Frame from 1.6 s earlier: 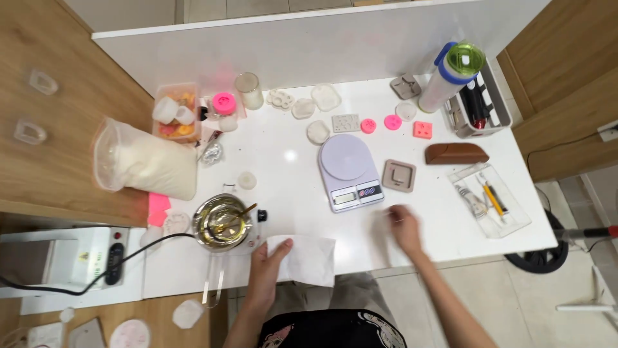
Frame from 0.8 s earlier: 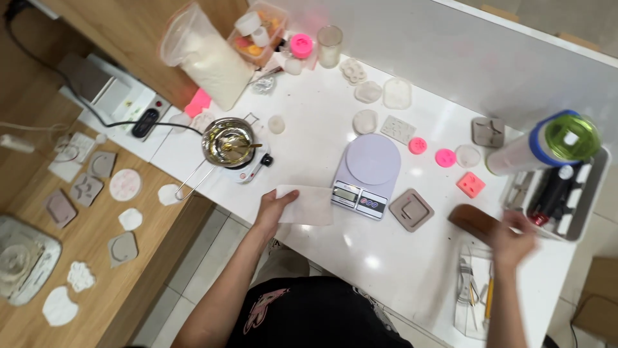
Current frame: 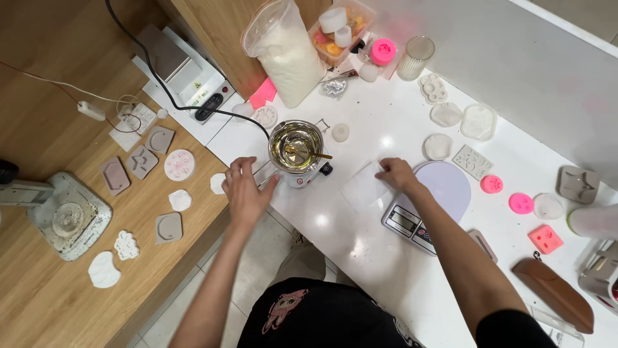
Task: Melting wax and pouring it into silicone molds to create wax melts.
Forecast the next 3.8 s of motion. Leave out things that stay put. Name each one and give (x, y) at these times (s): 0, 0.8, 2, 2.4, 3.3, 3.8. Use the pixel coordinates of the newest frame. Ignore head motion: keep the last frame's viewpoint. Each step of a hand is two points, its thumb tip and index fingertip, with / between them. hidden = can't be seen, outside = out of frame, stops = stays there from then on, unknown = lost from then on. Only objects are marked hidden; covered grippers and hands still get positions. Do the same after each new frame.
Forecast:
white paper tissue: (365, 187) (362, 165) (355, 197) (355, 197) hidden hidden
steel melting pot with wire handle: (295, 147) (315, 153) (358, 167) (364, 172) stops
long gold spoon: (315, 155) (335, 159) (379, 178) stops
left hand: (279, 178)/(258, 161) (293, 192)/(279, 195) (338, 200)/(325, 205) (339, 197)/(318, 181) (370, 288)/(351, 289) (261, 236)/(262, 242)
right hand: (377, 177)/(380, 172) (383, 167)/(382, 158) (399, 139)/(392, 132) (459, 157)/(446, 162) (383, 297)/(367, 286) (437, 97)/(439, 99)

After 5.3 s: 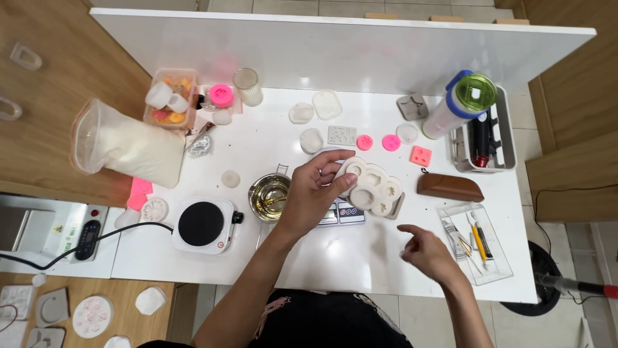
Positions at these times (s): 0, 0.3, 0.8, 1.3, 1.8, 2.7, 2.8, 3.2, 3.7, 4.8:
white multi-cavity silicone mold: (371, 187) (376, 187) (369, 195) (309, 174) (249, 199) (250, 209) (249, 210) (242, 209) (227, 213) outside
lavender digital kitchen scale: (340, 198) (340, 198) (340, 198) (340, 198) (332, 185) (339, 180) (341, 179) (337, 188) (365, 174) outside
left hand: (353, 177)/(352, 154) (367, 185)/(365, 163) (356, 195)/(352, 173) (291, 180)/(281, 162) (230, 203)/(219, 189) (225, 213)/(213, 202) (224, 215)/(212, 204) (218, 216)/(205, 205) (203, 223)/(190, 214) outside
right hand: (402, 253)/(394, 222) (403, 193)/(414, 171) (378, 194)/(375, 199) (384, 187)/(381, 195) (321, 197)/(328, 171) (334, 176)/(359, 156) (337, 174)/(366, 162) (334, 183)/(358, 175) (366, 166)/(382, 161) outside

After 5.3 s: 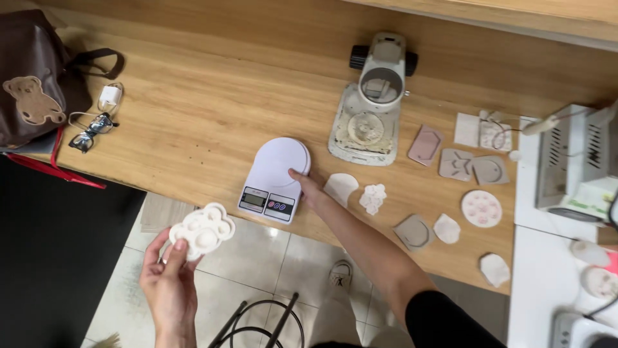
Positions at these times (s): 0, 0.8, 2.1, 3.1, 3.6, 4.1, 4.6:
white multi-cavity silicone mold: (203, 231) (379, 226) outside outside stops
lavender digital kitchen scale: (275, 179) (298, 152) stops
left hand: (179, 246)/(173, 232) (356, 229)/(353, 205) outside outside outside outside outside
right hand: (291, 173)/(294, 173) (431, 212)/(415, 200) outside outside outside outside outside

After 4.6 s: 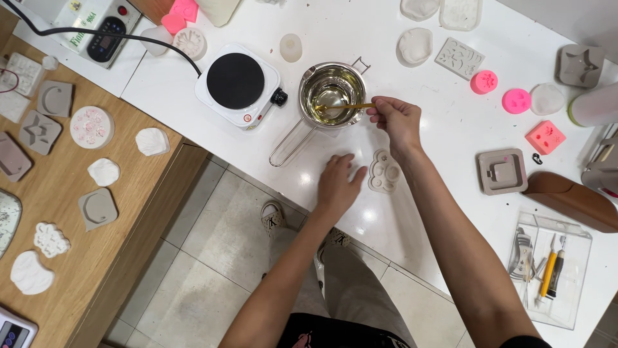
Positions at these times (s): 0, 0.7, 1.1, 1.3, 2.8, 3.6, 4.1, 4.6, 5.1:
long gold spoon: (348, 106) (355, 99) (353, 107) (356, 112) (420, 86) (422, 89) (372, 115) (362, 123) (364, 126)
white multi-cavity silicone mold: (384, 171) (370, 175) (289, 146) (282, 126) (353, 108) (349, 110) (323, 106) (321, 107) (315, 104)
left hand: (367, 170)/(353, 159) (379, 187)/(366, 167) (293, 143)/(282, 126) (263, 109)/(273, 106) (338, 81)/(356, 87) (333, 82)/(350, 89) (306, 79)/(319, 84) (304, 79)/(318, 85) (297, 78)/(311, 84)
right hand: (379, 103)/(374, 100) (390, 97)/(384, 95) (391, 105)/(385, 103) (393, 113)/(387, 111) (490, 98)/(480, 91) (491, 112)/(485, 102) (403, 121)/(398, 117) (387, 124)/(381, 121) (395, 130)/(388, 127)

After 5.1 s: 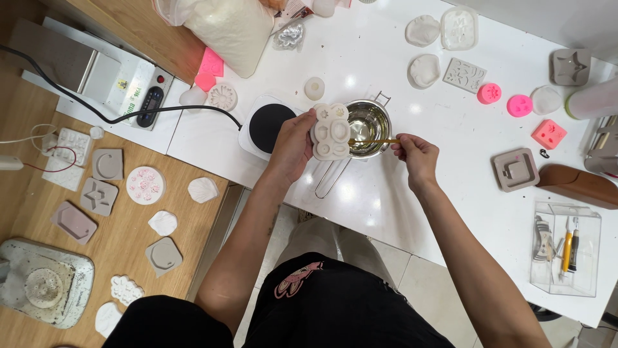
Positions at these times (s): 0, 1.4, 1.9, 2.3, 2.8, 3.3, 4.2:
long gold spoon: (377, 141) (419, 116) (410, 117) (435, 108) (388, 124) (385, 125) (380, 131)
white multi-cavity silicone mold: (330, 131) (364, 134) (364, 131) (362, 130) (328, 124) stops
left hand: (310, 112)/(322, 114) (349, 114)/(361, 118) (347, 112)/(360, 114) (345, 112)/(358, 115) (308, 104)/(319, 106) (302, 105)/(312, 107) (307, 106)/(318, 108)
right hand: (403, 138)/(397, 137) (469, 118)/(459, 115) (447, 132)/(445, 124) (490, 118)/(480, 114) (408, 126)/(403, 120) (409, 125)/(404, 120) (414, 132)/(407, 130)

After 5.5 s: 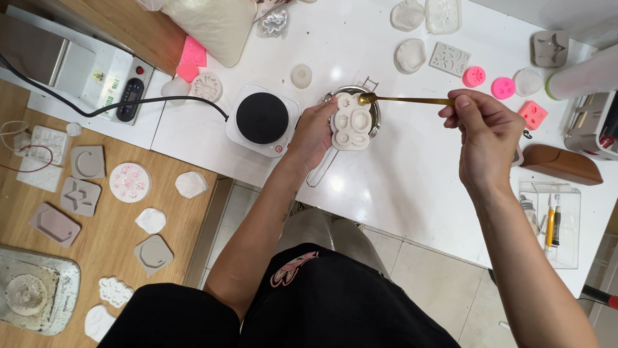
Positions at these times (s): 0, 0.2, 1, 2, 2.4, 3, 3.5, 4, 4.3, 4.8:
long gold spoon: (408, 100) (407, 99) (406, 100) (377, 122) (371, 126) (398, 115) (407, 101) stops
white multi-cavity silicone mold: (351, 122) (350, 122) (350, 120) (330, 120) (330, 121) (326, 124) (350, 122) (352, 120) stops
left hand: (333, 102)/(346, 105) (333, 102)/(346, 105) (332, 100)/(347, 102) (312, 98)/(322, 100) (311, 99)/(321, 101) (309, 103)/(318, 106) (332, 100)/(345, 103) (333, 98)/(349, 101) stops
right hand: (462, 97)/(451, 94) (462, 98)/(453, 94) (454, 110)/(449, 103) (400, 122)/(396, 118) (396, 126)/(391, 123) (438, 117)/(432, 113) (460, 104)/(450, 98) (462, 107)/(455, 99) (464, 107)/(459, 100) (459, 114)/(455, 107)

